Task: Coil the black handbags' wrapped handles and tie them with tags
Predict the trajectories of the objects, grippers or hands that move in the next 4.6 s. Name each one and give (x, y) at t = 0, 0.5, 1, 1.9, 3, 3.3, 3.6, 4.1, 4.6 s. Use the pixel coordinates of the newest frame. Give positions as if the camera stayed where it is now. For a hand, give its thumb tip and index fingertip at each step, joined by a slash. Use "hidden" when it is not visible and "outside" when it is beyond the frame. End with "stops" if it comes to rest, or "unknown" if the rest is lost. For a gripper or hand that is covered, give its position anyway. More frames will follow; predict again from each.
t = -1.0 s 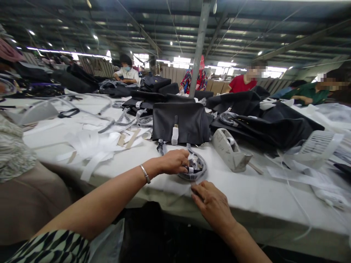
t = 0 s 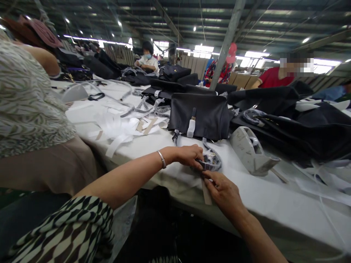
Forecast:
coiled plastic-wrapped strap: (208, 160) (208, 161) (208, 161) (203, 163) (200, 162) (200, 162) (200, 163) (206, 163) (206, 161)
paper tag strip: (207, 193) (201, 191) (201, 191) (201, 191) (201, 191) (201, 191) (201, 191) (201, 191) (206, 174)
left hand: (201, 170)/(202, 166) (205, 164)/(204, 165) (203, 172)/(204, 168) (198, 175)/(204, 166) (197, 173)/(201, 165) (197, 173)/(198, 170) (198, 172)/(203, 158) (200, 173)/(204, 166) (197, 172)/(205, 167)
right hand: (209, 178)/(203, 172) (208, 173)/(205, 175) (207, 177)/(203, 177) (209, 175)/(205, 163) (204, 160)/(203, 161) (205, 162)/(202, 163) (205, 164)/(203, 166) (213, 188)/(203, 182) (209, 174)/(205, 174)

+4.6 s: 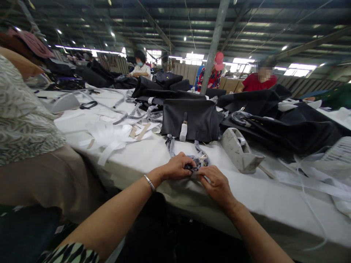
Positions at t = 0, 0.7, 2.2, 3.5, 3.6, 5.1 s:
paper tag strip: (196, 175) (195, 167) (195, 169) (195, 172) stops
left hand: (189, 174)/(196, 169) (193, 171)/(197, 157) (194, 167)/(194, 164) (193, 165)/(197, 168) (194, 165)/(197, 167) (195, 174)/(194, 171)
right hand: (200, 175)/(196, 175) (200, 165)/(197, 159) (199, 163)/(196, 163) (196, 174)/(197, 170) (196, 173)/(197, 170) (201, 178)/(196, 170)

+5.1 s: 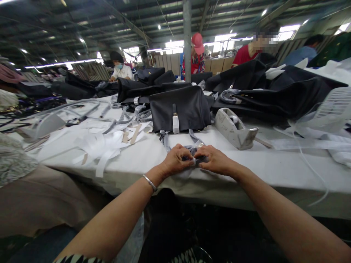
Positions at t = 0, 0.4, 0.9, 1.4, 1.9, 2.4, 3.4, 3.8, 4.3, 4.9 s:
black handbag with wrapped handles: (180, 110) (178, 110) (175, 110) (175, 111) (176, 110) (175, 112) (171, 112) stops
coiled plastic-wrapped strap: (193, 156) (195, 154) (195, 153) (195, 153) (195, 153) (195, 154) (194, 153) (194, 153) (194, 151) (191, 147)
paper tag strip: (194, 161) (191, 159) (191, 159) (191, 159) (192, 159) (191, 161) (192, 160) (191, 161) (190, 158) (185, 154)
piece of clear tape: hidden hidden hidden hidden (259, 133) (247, 142) (191, 165) (190, 166) (190, 163) (186, 158)
left hand: (193, 162)/(192, 160) (192, 163)/(192, 160) (191, 163)/(191, 159) (191, 162)/(191, 159) (192, 162)/(191, 158) (192, 162)/(190, 158) (191, 164)/(195, 161) (189, 164)/(193, 162) (188, 163)/(193, 156) (186, 161)/(189, 154)
right hand: (200, 165)/(194, 158) (211, 150)/(208, 146) (244, 122)/(249, 127) (243, 119)/(244, 122) (260, 128)/(263, 134) (240, 141)/(242, 146) (192, 165)/(192, 167) (191, 166)/(189, 168) (191, 164)/(191, 166) (186, 159)/(187, 160)

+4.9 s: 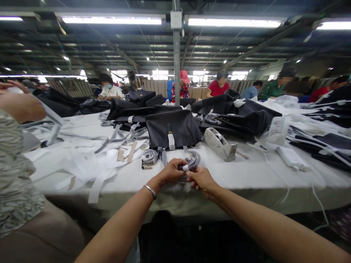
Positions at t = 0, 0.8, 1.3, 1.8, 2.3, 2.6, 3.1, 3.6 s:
left hand: (187, 174)/(189, 168) (186, 169)/(186, 162) (189, 172)/(188, 164) (187, 171)/(190, 169) (187, 170)/(189, 170) (187, 170)/(190, 169) (188, 168)/(190, 158) (188, 170)/(191, 166)

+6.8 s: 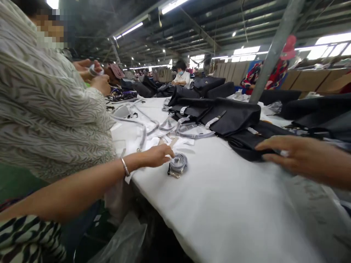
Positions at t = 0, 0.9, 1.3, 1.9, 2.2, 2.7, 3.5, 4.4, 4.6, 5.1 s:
coiled plastic-wrapped strap with gold clasp: (178, 164) (199, 169) (196, 171) (197, 171) (200, 170) (141, 149) (198, 259) (207, 201) stops
black handbag with wrapped handles and hang tag: (233, 118) (233, 118) (231, 117) (229, 111) (232, 101) (222, 158) (205, 160) (206, 157) (208, 162) (207, 168)
left hand: (169, 158)/(174, 157) (198, 179)/(197, 172) (197, 168)/(192, 170) (195, 166)/(192, 170) (194, 171)/(193, 170) (129, 162)/(131, 162) outside (148, 205)/(148, 208) (148, 225)/(148, 232) (157, 219)/(155, 218)
right hand: (258, 148)/(258, 149) (227, 143)/(225, 144) (217, 132)/(214, 125) (225, 117)/(225, 118) (238, 86)/(240, 86) (241, 199)/(227, 184) (191, 189)/(193, 187) (175, 185)/(163, 181) (172, 186)/(164, 187) outside

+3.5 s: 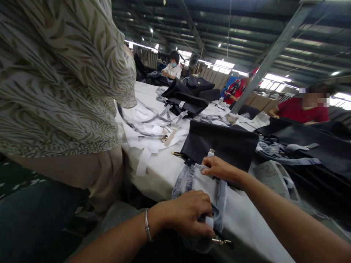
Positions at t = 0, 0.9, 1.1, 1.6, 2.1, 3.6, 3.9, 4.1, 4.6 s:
coiled plastic-wrapped strap with gold clasp: (211, 219) (208, 182) (208, 182) (208, 182) (208, 182) (208, 182) (208, 182) (208, 182) (213, 177)
black handbag with wrapped handles and hang tag: (220, 148) (222, 147) (223, 150) (228, 154) (241, 161) (221, 137) (223, 141) (226, 141) (242, 145)
left hand: (212, 241)/(209, 221) (173, 184)/(171, 188) (174, 201)/(169, 207) (187, 194)/(181, 194) (197, 167)/(192, 175) unknown
right hand: (204, 172)/(204, 170) (192, 168)/(180, 165) (187, 170)/(179, 171) (195, 245)/(193, 243) outside/(208, 262) (248, 147)/(251, 146) (243, 160)/(253, 154) (247, 166)/(247, 160) (219, 188)/(220, 181)

